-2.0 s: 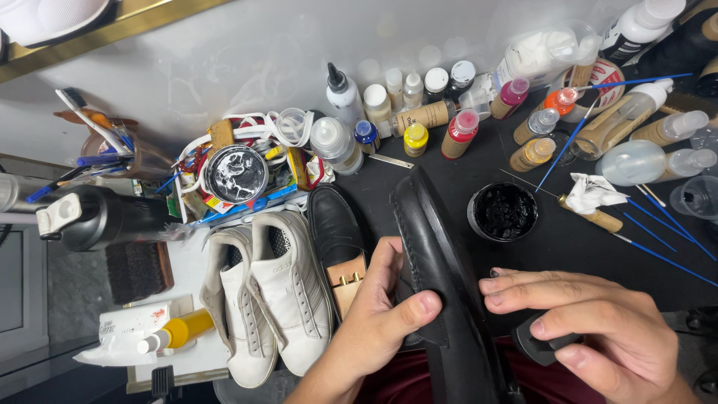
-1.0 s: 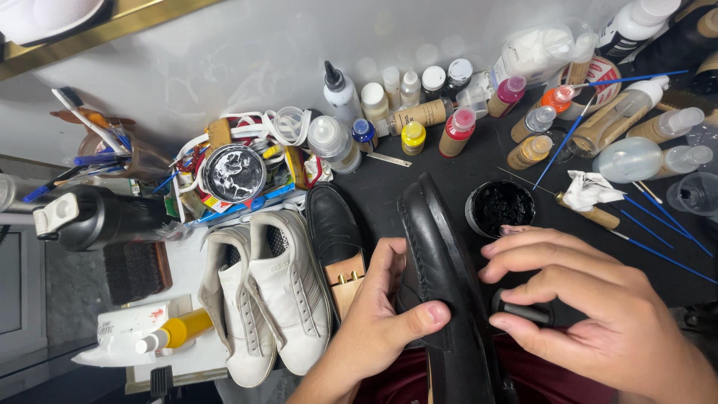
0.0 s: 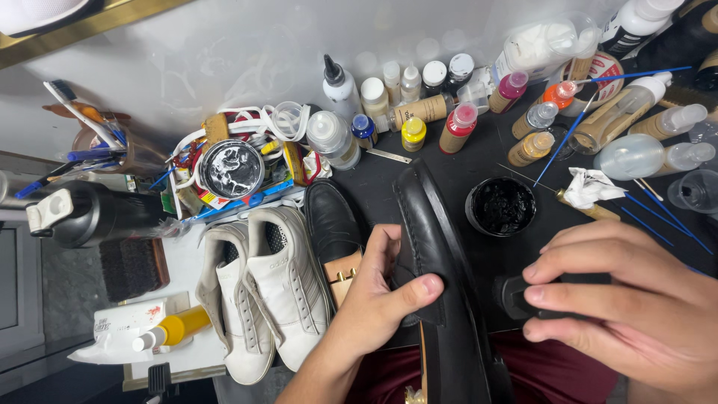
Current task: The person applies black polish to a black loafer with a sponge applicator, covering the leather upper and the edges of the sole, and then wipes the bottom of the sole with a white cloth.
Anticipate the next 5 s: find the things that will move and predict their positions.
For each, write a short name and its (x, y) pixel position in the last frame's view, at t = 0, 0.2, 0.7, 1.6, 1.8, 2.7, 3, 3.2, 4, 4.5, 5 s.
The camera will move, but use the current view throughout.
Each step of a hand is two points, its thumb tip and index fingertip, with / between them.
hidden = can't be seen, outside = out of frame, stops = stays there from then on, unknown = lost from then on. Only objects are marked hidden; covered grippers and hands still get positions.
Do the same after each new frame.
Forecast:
black leather loafer: (444, 290) (439, 284) (431, 281) (409, 275) (418, 274) (397, 283) (397, 285) (416, 286) (427, 282) (419, 264) (408, 262)
black sponge applicator: (530, 297) (504, 309) (538, 299) (501, 323) (555, 305) (514, 214) (509, 205) stops
crumpled white cloth: (590, 187) (590, 187) (590, 187) (590, 187) (590, 187) (590, 187) (594, 189) (584, 190) (658, 293) (660, 332) (520, 311)
left hand: (437, 283)/(422, 236) (431, 267)/(413, 226) (401, 251)/(404, 209) (419, 307)/(376, 225) (390, 290)/(365, 219) (346, 264)/(378, 241) (343, 265)/(375, 244) (367, 281)/(378, 237) (399, 296)/(391, 248) (400, 278)/(370, 226) (414, 302)/(387, 252)
right hand: (524, 331)/(537, 285) (505, 346)/(512, 296) (541, 310)/(562, 274) (509, 333)/(526, 295) (569, 313)/(583, 276) (515, 223)/(525, 208) (578, 209)/(596, 191) (568, 210)/(584, 192) (674, 306)/(707, 288) (622, 326)/(631, 303) (498, 309)/(499, 285)

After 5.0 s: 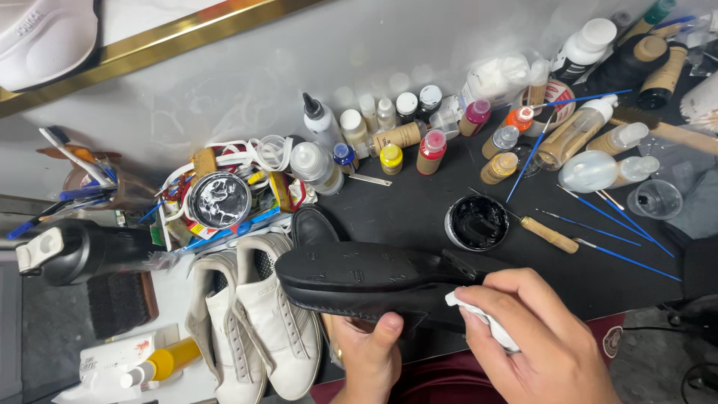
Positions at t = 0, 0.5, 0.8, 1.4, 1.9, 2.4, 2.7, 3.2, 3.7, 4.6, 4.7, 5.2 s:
black leather loafer: (387, 283) (390, 290) (392, 293) (389, 289) (392, 292) (395, 291) (396, 290) (402, 286) (393, 291) (407, 279) (409, 272) (418, 266)
crumpled white cloth: (482, 318) (472, 313) (470, 315) (489, 327) (470, 317) (461, 321) (456, 319) (602, 307) (595, 269) (556, 265) (548, 266) (547, 260)
left hand: (393, 320)/(368, 274) (414, 330)/(395, 291) (420, 335)/(405, 296) (402, 326)/(382, 285) (409, 335)/(401, 299) (416, 332)/(405, 296) (416, 330)/(403, 295) (352, 297)/(356, 254) (387, 282)/(344, 228) (425, 243)/(330, 217) (426, 238)/(332, 212) (437, 233)/(346, 199)
right hand: (469, 319)/(466, 296) (455, 312)/(460, 292) (452, 315)/(454, 293) (468, 325)/(462, 308) (453, 318)/(451, 298) (445, 320)/(443, 297) (439, 320)/(438, 297) (589, 294)/(588, 282) (573, 255)/(572, 246) (542, 255)/(539, 246) (535, 256)/(533, 246) (536, 251)/(553, 247)

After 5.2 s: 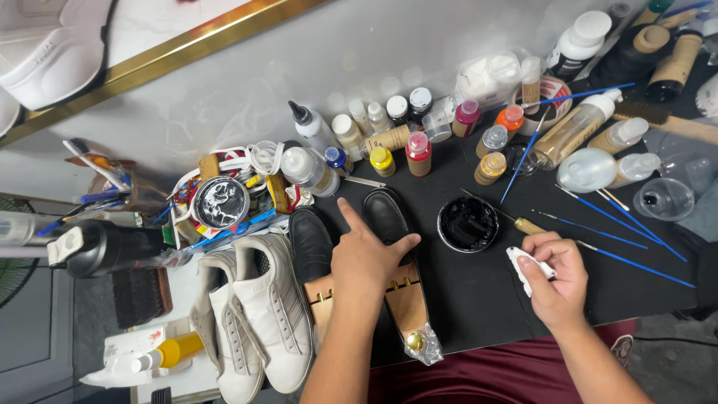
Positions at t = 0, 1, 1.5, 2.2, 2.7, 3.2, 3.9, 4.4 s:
black leather loafer: (399, 269) (375, 289) (380, 289) (409, 288) (396, 285) (393, 292) (377, 296) (394, 301)
black leather loafer: (316, 275) (314, 292) (312, 297) (317, 322) (322, 311) (323, 310) (327, 304) (303, 318)
crumpled white cloth: (527, 268) (516, 227) stops
left hand: (418, 238)/(333, 202) (360, 324)/(292, 284) (345, 321)/(275, 280) (322, 364)/(287, 301) (331, 358)/(294, 292) (328, 355)/(299, 289) (331, 348)/(303, 283) (319, 344)/(271, 289)
right hand: (521, 259)/(539, 256) (383, 350)/(413, 305) (391, 337)/(411, 295) (453, 344)/(442, 288) (427, 347)/(424, 293) (427, 345)/(422, 290) (413, 345)/(408, 292) (422, 320)/(413, 275)

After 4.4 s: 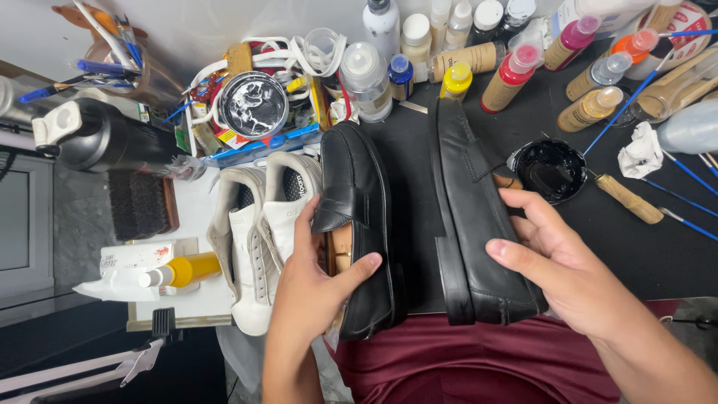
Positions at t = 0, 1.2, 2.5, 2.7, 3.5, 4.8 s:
black leather loafer: (482, 219) (464, 212) (468, 214) (468, 214) (468, 214) (394, 206)
black leather loafer: (359, 230) (369, 219) (375, 215) (373, 218) (433, 256) (341, 262)
left hand: (376, 260)/(316, 196) (406, 254)/(336, 192) (413, 239)/(334, 170) (404, 234)/(330, 165) (420, 340)/(389, 187) (296, 314)/(361, 206)
right hand: (498, 247)/(486, 200) (455, 267)/(474, 212) (553, 299)/(554, 287) (530, 318)/(535, 303) (541, 352)/(500, 233) (396, 261)/(402, 255)

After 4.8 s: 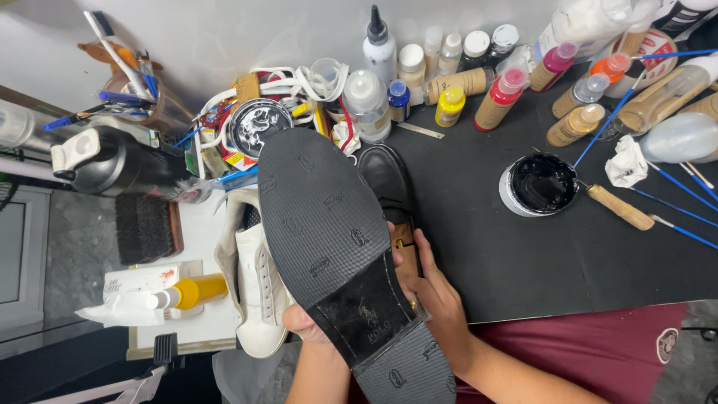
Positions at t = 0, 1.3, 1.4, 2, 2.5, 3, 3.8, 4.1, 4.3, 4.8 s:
black leather loafer: (395, 219) (384, 154) stops
black leather loafer: (348, 269) (442, 228) (452, 230) (460, 232) (456, 239) (429, 232) (418, 240) (425, 250) stops
black sponge applicator: (543, 184) (587, 182) (595, 195) (501, 246) (518, 242) (556, 175) (590, 169) (522, 224) (503, 219) (491, 225)
left hand: (308, 317)/(365, 218) (399, 243)/(446, 213) (407, 244)/(443, 214) (415, 251)/(452, 221) (409, 258)/(455, 237) (391, 258)/(435, 229) (429, 298)/(427, 255) (439, 303)/(435, 227) (442, 297)/(436, 213) (430, 303)/(445, 223)
right hand: (398, 273)/(404, 267) (611, 183)/(591, 170) (605, 212)/(597, 190) (522, 280)/(513, 250) (540, 262)/(538, 240) (550, 185)/(556, 166) (591, 177)/(593, 164) (528, 249)/(542, 216) (505, 241)/(517, 210) (490, 247)/(504, 217)

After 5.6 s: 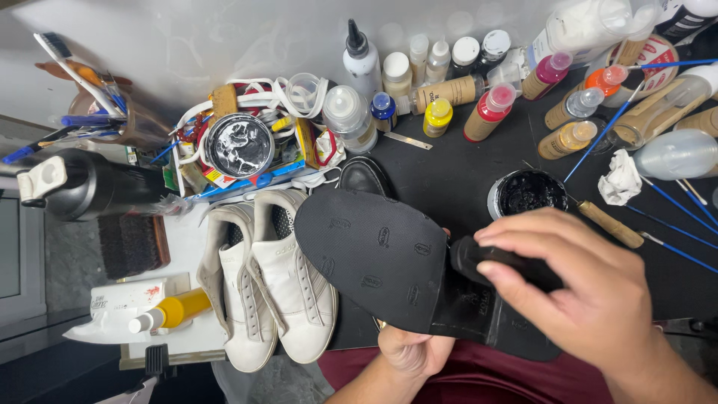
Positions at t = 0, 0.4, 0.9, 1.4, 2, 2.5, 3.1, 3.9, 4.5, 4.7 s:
black leather loafer: (421, 275) (437, 249) (436, 254) (429, 253) (438, 254) (442, 260) (439, 260) (442, 258) (436, 253) (435, 252)
black sponge applicator: (480, 259) (529, 221) (530, 231) (541, 241) (500, 247) (493, 240) (487, 262) (491, 251) (484, 257) (472, 283)
left hand: (428, 334)/(428, 248) (446, 313)/(437, 269) (443, 303)/(437, 220) (427, 301)/(423, 218) (449, 294)/(456, 222) (447, 292)/(455, 230) (448, 298)/(457, 234) (450, 296)/(458, 232) (448, 298)/(455, 227) (446, 297)/(454, 226)
right hand: (487, 266)/(497, 240) (544, 228)/(541, 203) (547, 237)/(549, 212) (555, 249)/(553, 225) (505, 257)/(509, 233) (492, 247)/(498, 225) (484, 269)/(489, 245) (490, 260)/(492, 234) (481, 268)/(486, 244) (475, 291)/(475, 269)

